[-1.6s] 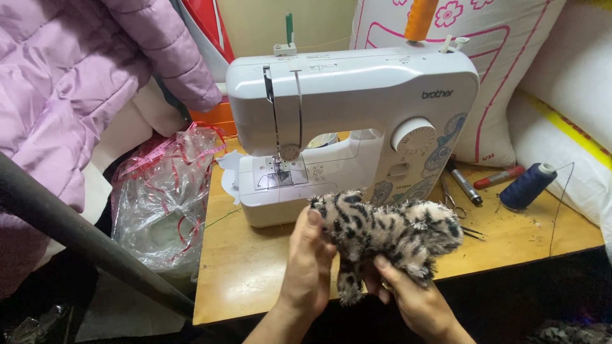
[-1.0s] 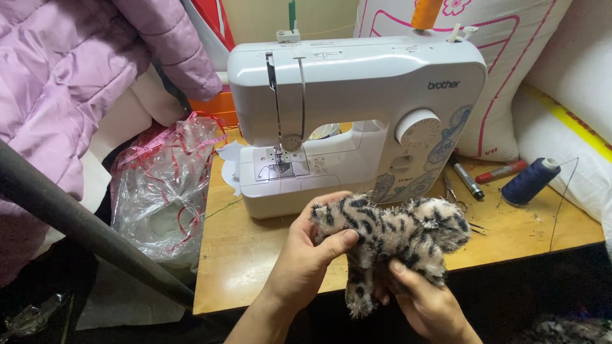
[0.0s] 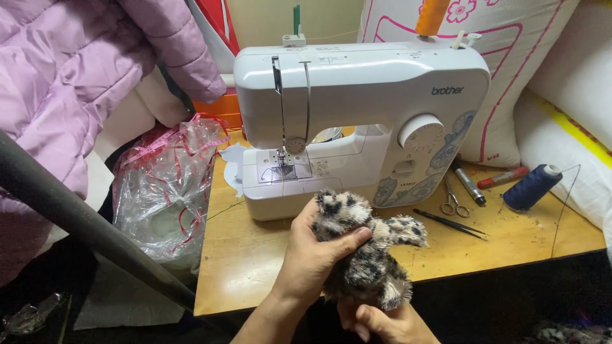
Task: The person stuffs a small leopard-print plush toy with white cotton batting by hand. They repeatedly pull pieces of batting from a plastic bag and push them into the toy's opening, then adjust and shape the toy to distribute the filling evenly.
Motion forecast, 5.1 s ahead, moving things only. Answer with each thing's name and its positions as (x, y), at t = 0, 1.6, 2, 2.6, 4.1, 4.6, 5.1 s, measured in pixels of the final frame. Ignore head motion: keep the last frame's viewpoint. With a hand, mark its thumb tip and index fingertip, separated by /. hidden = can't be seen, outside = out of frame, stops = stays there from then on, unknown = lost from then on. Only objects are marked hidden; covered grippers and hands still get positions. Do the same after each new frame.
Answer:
leopard-print plush toy: (363, 248) (354, 260) (359, 252) (358, 243) (359, 248) (363, 267) (366, 265)
left hand: (370, 233)/(353, 209) (317, 272)/(304, 187) (336, 231)/(323, 224) (328, 272)/(331, 220) (377, 205)/(378, 213) (393, 220)/(392, 224) (390, 223)/(390, 224)
right hand: (357, 307)/(354, 331) (393, 268)/outside (395, 311)/(360, 292) (397, 259)/(380, 280) (354, 262)/(353, 238) (362, 288)/(345, 273) (365, 304)/(350, 283)

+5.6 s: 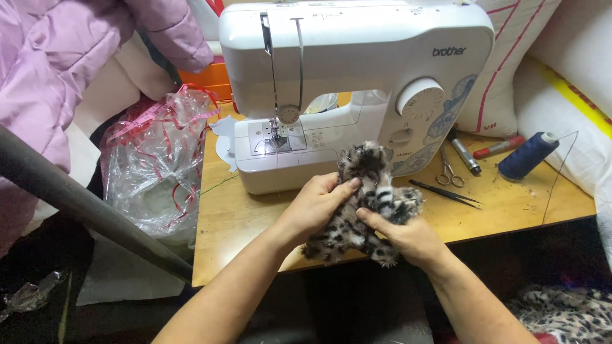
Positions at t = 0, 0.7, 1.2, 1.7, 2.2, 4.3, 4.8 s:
leopard-print plush toy: (363, 208) (375, 203) (367, 208) (356, 208) (318, 208) (316, 212) (319, 216)
left hand: (361, 182)/(363, 193) (334, 196)/(338, 198) (318, 184)/(319, 199) (329, 241)/(324, 181) (279, 234)/(275, 203) (182, 196)/(166, 208) (176, 199)/(177, 213)
right hand: (346, 213)/(343, 207) (370, 201)/(364, 199) (370, 208)/(365, 200) (366, 212)/(356, 205) (368, 219)/(358, 214) (355, 213)/(353, 206) (362, 219)/(359, 210)

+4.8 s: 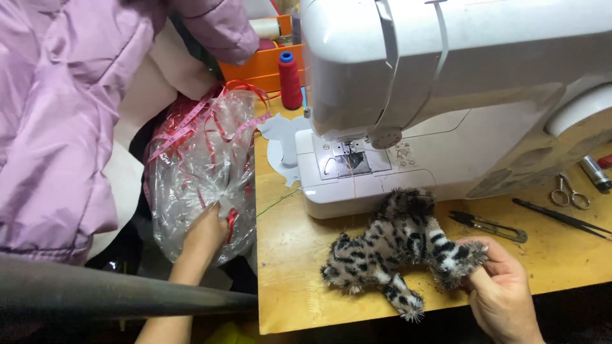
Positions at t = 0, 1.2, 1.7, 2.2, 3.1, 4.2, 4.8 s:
leopard-print plush toy: (400, 248) (402, 251) (457, 260) (454, 268) (459, 296) (440, 294) (421, 267)
wad of white cotton batting: hidden (96, 317) outside (514, 320) (486, 312) (495, 333) (470, 325)
left hand: (225, 213)/(226, 227) outside/(57, 312) outside/(373, 309) (486, 301)/(481, 281) (475, 309)/(461, 279) (482, 328)/(476, 274) (448, 296)/(460, 278)
right hand: (460, 258)/(455, 246) (458, 262)/(455, 254) (477, 267)/(478, 259) (489, 288)/(497, 273) (490, 299)/(496, 292) (483, 299)/(505, 298) (468, 296)/(485, 294)

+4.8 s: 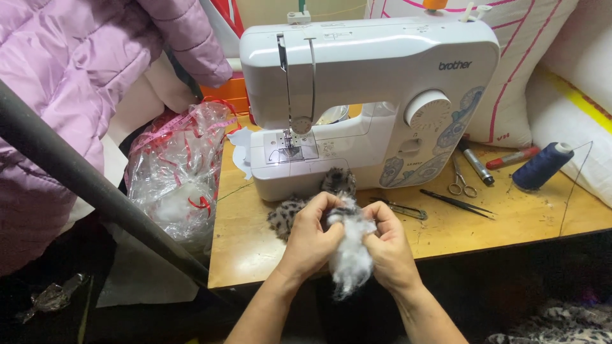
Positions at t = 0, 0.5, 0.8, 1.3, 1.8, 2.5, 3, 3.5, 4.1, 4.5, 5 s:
leopard-print plush toy: (320, 208) (318, 210) (320, 210) (334, 235) (338, 238) (343, 243) (347, 236) (347, 240) (344, 236) (357, 237) (369, 204)
wad of white cotton batting: (352, 248) (332, 254) (345, 245) (385, 232) (373, 218) (371, 222) (361, 241) (380, 231) (383, 228) (380, 249) (408, 205)
left hand: (338, 228)/(344, 214) (328, 221)/(319, 217) (331, 219)/(342, 208) (326, 202)/(322, 179) (343, 200)/(342, 202) (369, 206)/(363, 212) (357, 195)/(349, 202) (346, 185)/(340, 198) (352, 183)/(343, 197) (384, 195)/(377, 204) (374, 179)/(366, 189)
right hand: (353, 230)/(362, 226) (344, 250)/(350, 241) (350, 248)/(338, 239) (370, 231)/(362, 212) (376, 231)/(366, 206) (340, 259)/(343, 227) (360, 241)/(353, 228) (387, 222)/(374, 208) (373, 223)/(360, 211) (346, 263)/(358, 253) (367, 208)/(372, 190)

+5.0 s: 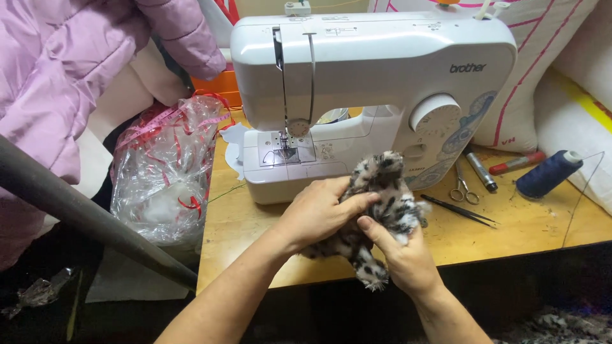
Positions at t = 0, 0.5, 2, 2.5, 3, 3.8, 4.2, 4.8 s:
leopard-print plush toy: (368, 218) (362, 237) (342, 261) (351, 254) (360, 237) (363, 233) (355, 238) (358, 228)
wad of white cotton batting: (409, 220) hidden (373, 232) hidden hidden hidden hidden hidden
left hand: (375, 194)/(365, 202) (386, 195)/(384, 214) (384, 199)/(373, 209) (387, 196)/(377, 207) (369, 191)/(348, 159) (367, 206)/(343, 202) (350, 215)/(330, 225) (352, 197)/(324, 214)
right hand: (365, 222)/(371, 200) (360, 279)/(347, 236) (372, 237)/(375, 257) (369, 247)/(364, 247) (364, 238)/(372, 207) (336, 255)/(333, 243) (337, 290)/(342, 280) (342, 258)/(347, 213)

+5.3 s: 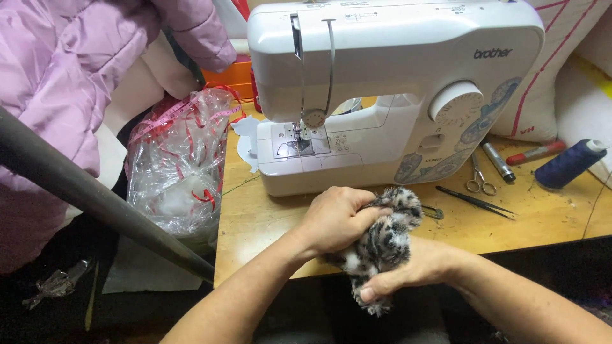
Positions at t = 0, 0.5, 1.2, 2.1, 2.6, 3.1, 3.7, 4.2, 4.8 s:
leopard-print plush toy: (375, 242) (375, 212) (389, 211) (399, 204) (392, 212) (387, 217) (386, 224) (387, 212) (377, 252)
left hand: (388, 209)/(369, 224) (362, 181)/(343, 202) (374, 176)/(356, 199) (376, 169)/(361, 195) (388, 175)/(384, 191) (393, 175)/(370, 189) (406, 182)/(377, 194) (326, 231)/(377, 188) (359, 218)/(352, 232)
right hand: (362, 292)/(352, 274) (354, 252)/(364, 215) (356, 251)/(360, 215) (373, 237)/(380, 195) (364, 244)/(364, 215) (347, 247)/(353, 220) (352, 260)/(351, 257) (378, 226)/(367, 209) (356, 299)/(381, 304)

